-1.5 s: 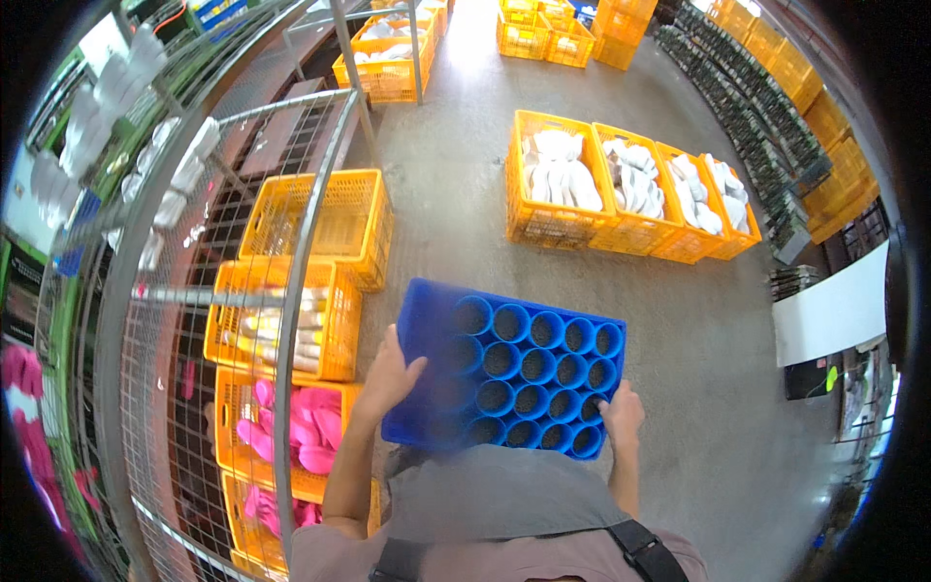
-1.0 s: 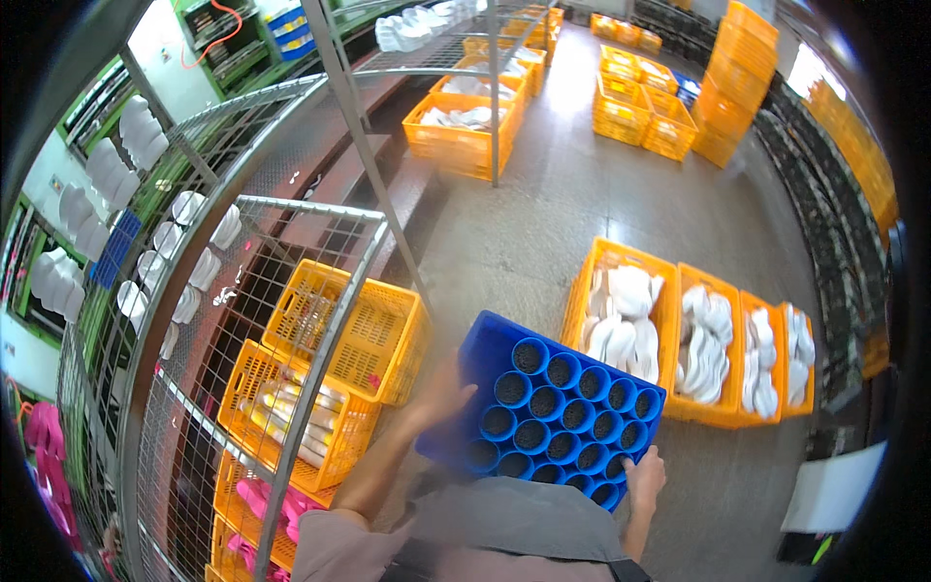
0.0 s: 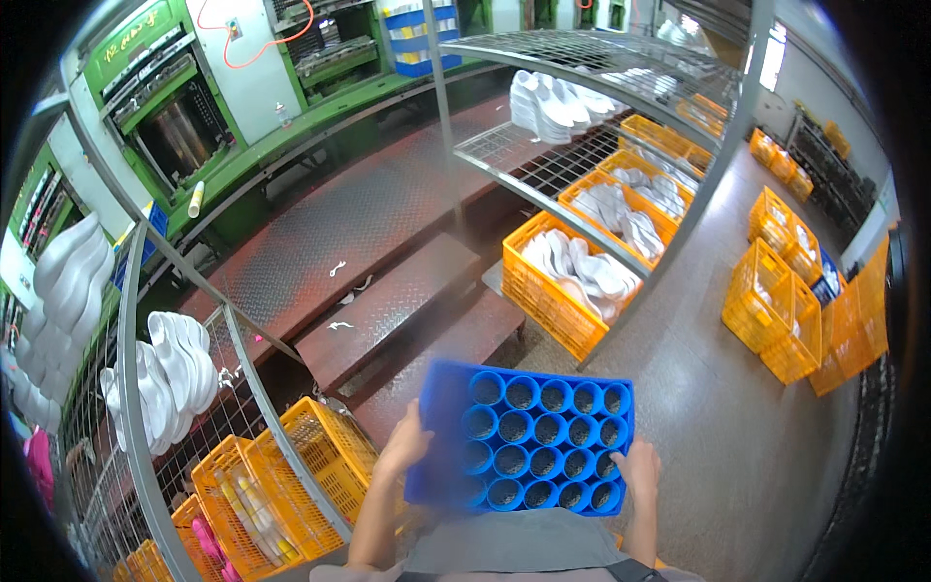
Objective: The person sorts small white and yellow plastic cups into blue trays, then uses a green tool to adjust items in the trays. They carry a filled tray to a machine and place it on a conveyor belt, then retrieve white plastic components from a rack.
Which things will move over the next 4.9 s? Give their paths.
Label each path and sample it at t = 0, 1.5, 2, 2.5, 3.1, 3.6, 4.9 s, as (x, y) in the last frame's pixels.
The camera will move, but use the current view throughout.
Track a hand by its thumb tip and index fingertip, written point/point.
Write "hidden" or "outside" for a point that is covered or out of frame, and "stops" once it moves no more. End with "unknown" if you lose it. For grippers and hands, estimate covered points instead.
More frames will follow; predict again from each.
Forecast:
blue tray of filled blue cups: (521, 438) (332, 134) (333, 82) (389, 52) (463, 26) (521, 19) (607, 19)
left hand: (428, 433)/(415, 405) (259, 153)/(254, 155) (281, 80)/(279, 84) (349, 39)/(347, 41) (431, 9)/(428, 10) (499, 1)/(497, 1) (588, 7)/(584, 6)
right hand: (613, 460)/(631, 448) (392, 90)/(409, 85) (385, 51)/(401, 48) (426, 33)/(441, 32) (495, 16)/(507, 17) (545, 15)/(556, 17) (626, 15)/(633, 18)

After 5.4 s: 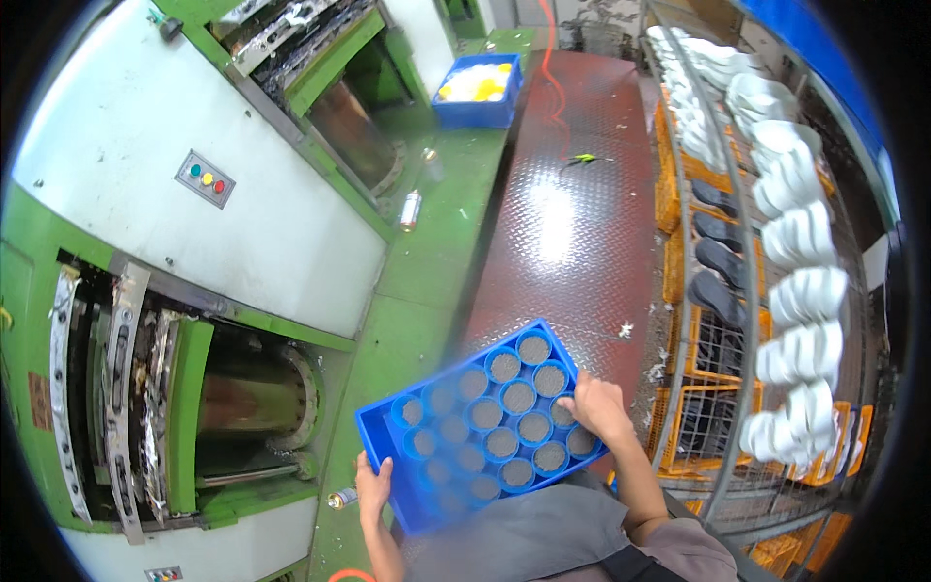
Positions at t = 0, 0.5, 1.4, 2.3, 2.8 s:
blue tray of filled blue cups: (480, 425) (434, 336) (417, 315) (411, 302) (411, 302)
left hand: (389, 459)/(369, 447) (358, 389)/(345, 388) (394, 380)/(384, 393) (489, 388)/(493, 391) (579, 530)/(586, 523)
right hand: (561, 402)/(585, 384) (487, 284)/(503, 264) (432, 267)/(433, 248) (471, 251)/(476, 247) (483, 497)/(487, 497)

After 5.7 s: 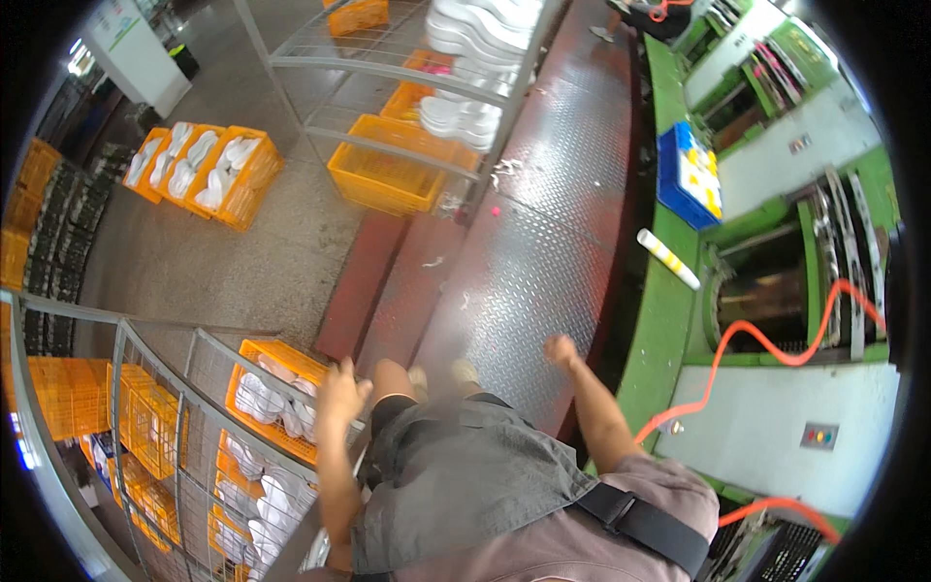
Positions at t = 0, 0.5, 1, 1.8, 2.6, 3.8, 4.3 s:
left hand: (368, 385)/(346, 359) (316, 359)/(320, 361) (295, 320)/(301, 321) (329, 312)/(327, 324) (330, 316)/(326, 315) (291, 296)/(298, 299) (291, 287)/(290, 296)
right hand: (548, 348)/(549, 350) (409, 275)/(413, 277) (416, 129)/(417, 113) (429, 98)/(435, 82) (433, 99)/(438, 83) (450, 97)/(449, 80) (466, 95)/(472, 76)

